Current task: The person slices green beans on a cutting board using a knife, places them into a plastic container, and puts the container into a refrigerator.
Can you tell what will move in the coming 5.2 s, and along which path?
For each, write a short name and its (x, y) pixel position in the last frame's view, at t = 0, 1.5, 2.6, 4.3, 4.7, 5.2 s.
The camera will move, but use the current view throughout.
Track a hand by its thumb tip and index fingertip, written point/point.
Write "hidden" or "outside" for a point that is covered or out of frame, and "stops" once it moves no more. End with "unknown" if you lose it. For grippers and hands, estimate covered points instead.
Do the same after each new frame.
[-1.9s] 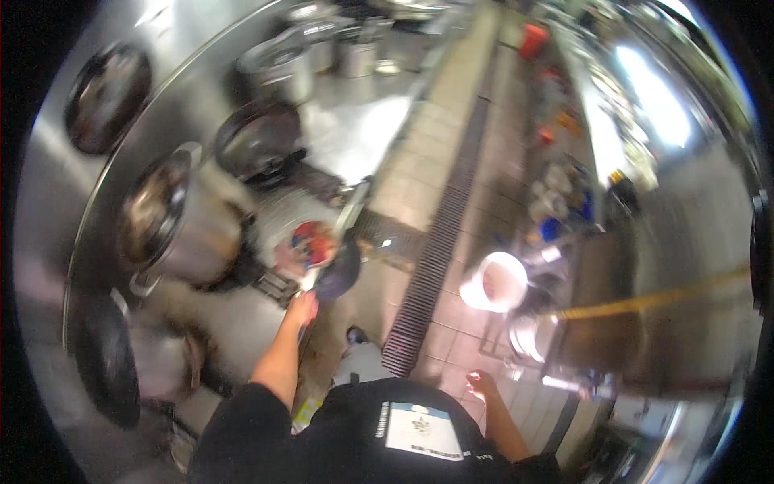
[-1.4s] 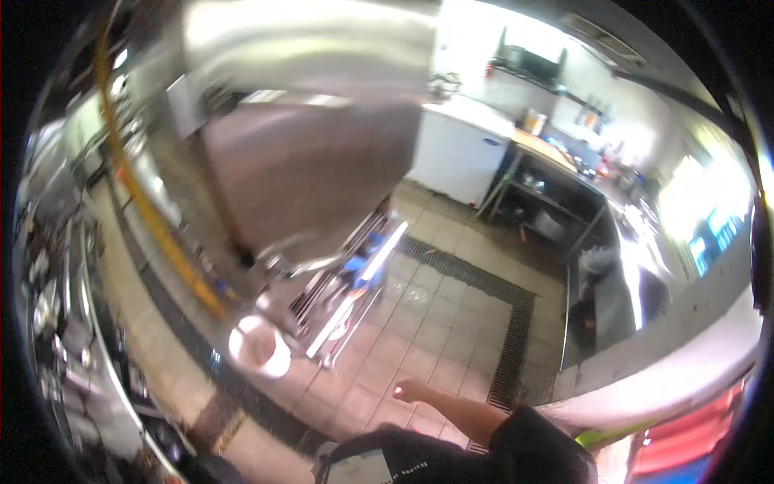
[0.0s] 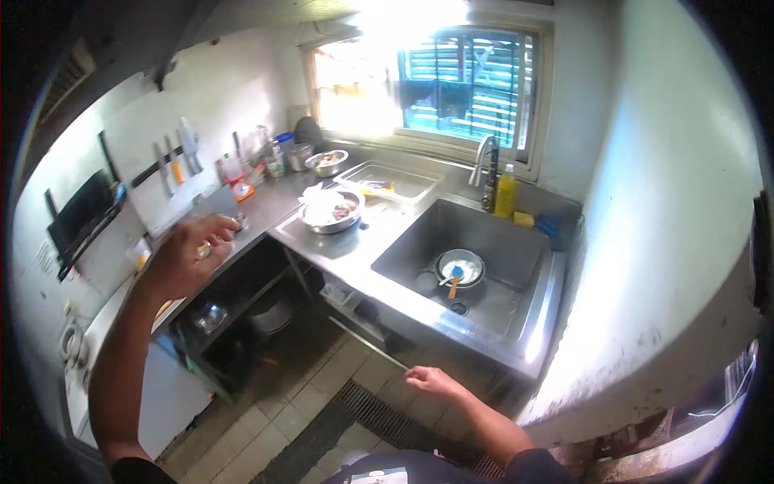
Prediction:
left hand: (227, 248)/(232, 230) (484, 217)/(487, 224) (483, 224)/(482, 226) (450, 284)/(452, 293) (429, 262)/(436, 280) (274, 325)/(295, 331)
right hand: (408, 381)/(407, 375) (488, 220)/(490, 223) (483, 219)/(476, 222) (478, 329)/(483, 330) (417, 293)/(414, 292) (299, 372)/(293, 365)

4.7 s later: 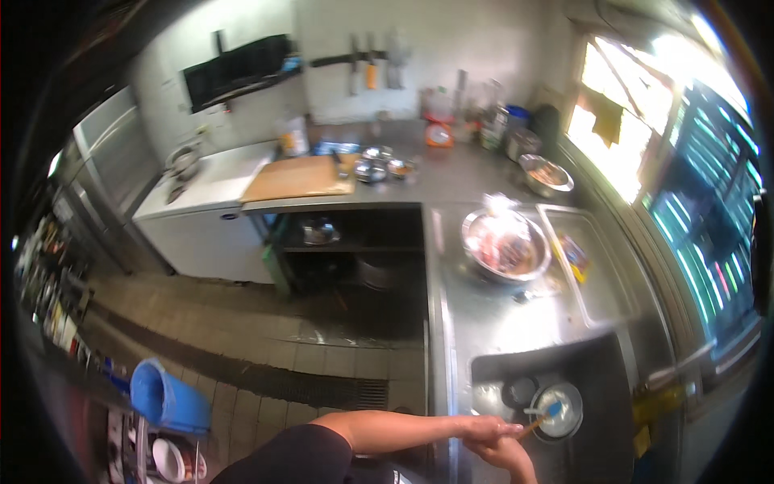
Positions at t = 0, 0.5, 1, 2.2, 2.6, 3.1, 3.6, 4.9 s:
left hand: (517, 429)/(503, 444) (274, 361)/(289, 386) (201, 378)/(202, 378) (120, 319)/(123, 324) (125, 339)/(128, 344) (71, 330)/(73, 332) (69, 340)/(67, 343) (71, 335)/(69, 338)
right hand: (467, 444)/(471, 434) (267, 409)/(269, 398) (229, 340)/(238, 340) (166, 295)/(172, 296) (133, 277)/(137, 281) (92, 307)/(95, 309) (68, 319)/(67, 320) (69, 326)/(69, 325)

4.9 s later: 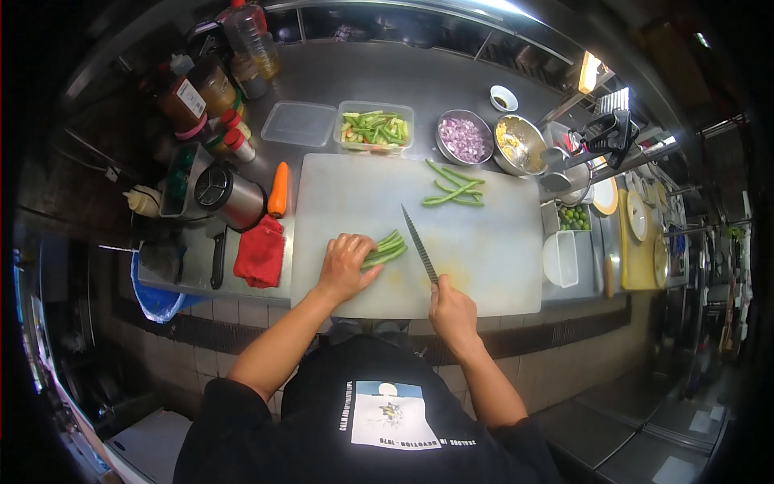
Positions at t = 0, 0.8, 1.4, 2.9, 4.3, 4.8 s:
large kitchen knife with dark ridged blade: (422, 250) (408, 274) (415, 246) (398, 244) (374, 263) (400, 243)
bunch of green beans: (380, 250) (387, 247) (392, 238) (371, 240) stops
left hand: (378, 266)/(374, 250) (383, 261)/(383, 247) (388, 249)/(387, 234) (365, 256)/(358, 230) (361, 258)/(358, 243) (343, 259)/(340, 243)
right hand: (434, 289)/(441, 290) (431, 315)/(434, 314) (428, 280)/(435, 277) (411, 285)/(421, 282) (397, 310)/(401, 300) (411, 282)/(420, 283)

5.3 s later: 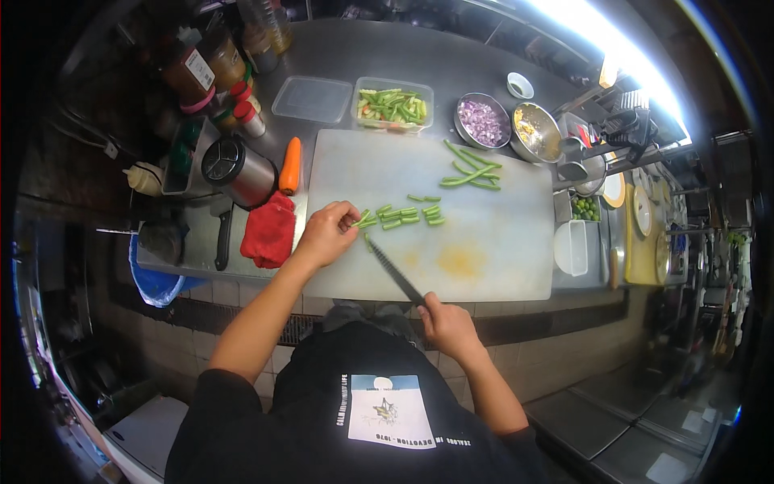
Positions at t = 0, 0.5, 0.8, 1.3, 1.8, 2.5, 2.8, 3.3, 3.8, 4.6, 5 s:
large kitchen knife with dark ridged blade: (398, 276) (398, 238) (389, 242) (386, 247) (377, 253) (431, 244) (448, 236) (449, 262) (424, 242) (411, 155) (464, 260)
bunch of green beans: (392, 218) (410, 212) (409, 213) (409, 213) (409, 213) (409, 212) (422, 214) (415, 229) (416, 225) (402, 101) (399, 105)
left hand: (354, 227)/(355, 218) (342, 229)/(343, 218) (341, 236)/(338, 215) (348, 234)/(343, 217) (349, 230)/(346, 220) (362, 255)/(343, 202) (424, 244)/(407, 189) (432, 243)/(423, 204) (427, 220)/(425, 211) (397, 80)/(393, 83) (407, 167)/(407, 157)
right hand: (421, 309)/(430, 306) (414, 273)/(423, 270) (406, 280)/(416, 278) (404, 286)/(413, 287) (401, 292)/(408, 292) (446, 276)/(448, 265) (462, 278)/(465, 266) (462, 293)/(459, 300) (425, 268)/(427, 277) (423, 169)/(426, 185) (470, 304)/(472, 297)

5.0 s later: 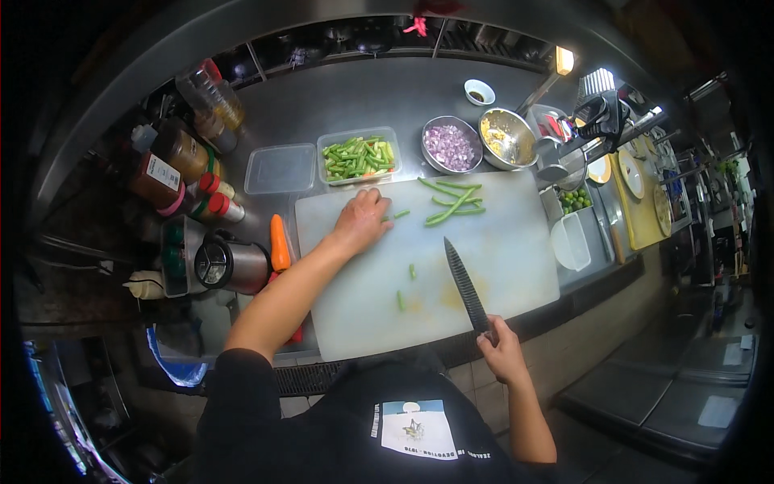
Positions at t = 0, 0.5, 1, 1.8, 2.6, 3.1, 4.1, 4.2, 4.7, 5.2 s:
large kitchen knife with dark ridged blade: (467, 290) (458, 306) (467, 304) (477, 298) (503, 276) (468, 270) (464, 269) (460, 269) (449, 269) (443, 289)
bunch of green beans: (453, 202) (453, 202) (453, 202) (453, 202) (455, 206) (438, 262) (422, 273) stops
left hand: (390, 215)/(387, 205) (411, 244)/(416, 235) (388, 303)/(403, 300) (379, 166)/(375, 146) (450, 218)/(449, 204) (432, 265)/(421, 258) (421, 290)/(417, 273) (423, 289)/(419, 274) stops
right hand: (482, 331)/(482, 322) (474, 344)/(474, 341) (480, 341)/(479, 339) (487, 337)/(486, 333) (508, 315)/(510, 320) (487, 307)/(489, 307) (483, 305)/(485, 304) (482, 307)/(485, 304) (470, 304)/(474, 304) (469, 327)/(473, 325)

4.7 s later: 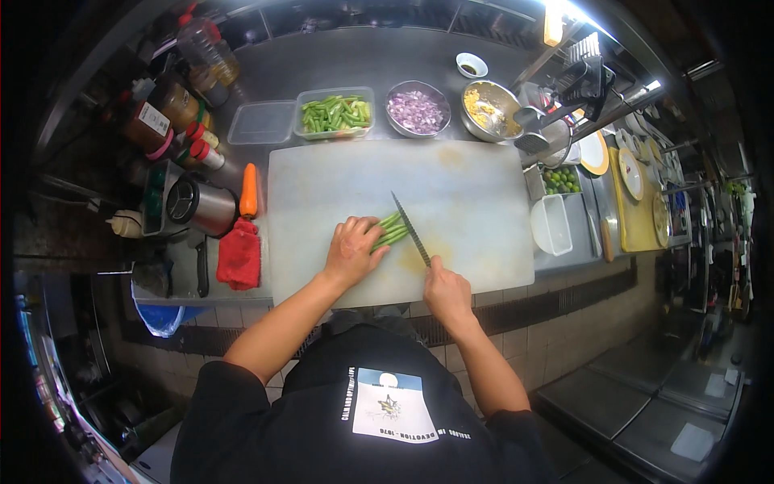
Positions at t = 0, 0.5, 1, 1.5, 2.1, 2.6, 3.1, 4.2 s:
large kitchen knife with dark ridged blade: (414, 234) (403, 253) (397, 242) (402, 249) (386, 259) (378, 240) (412, 244) (403, 296)
bunch of green beans: (386, 232) (386, 233) (391, 231) (372, 239) (379, 236) (370, 236) (361, 247) (365, 242)
left hand: (386, 251)/(382, 234) (385, 248)/(384, 232) (385, 249)/(384, 238) (346, 226)/(342, 219) (369, 255)/(366, 241) (364, 242)/(355, 235) (358, 272)/(353, 266) (340, 259)/(335, 252)
right hand: (431, 272)/(436, 273) (427, 295)/(431, 295) (421, 284)/(422, 277) (422, 292)/(429, 290) (412, 304)/(417, 301) (399, 275)/(406, 271) (428, 281)/(436, 280) (433, 322)/(442, 319)

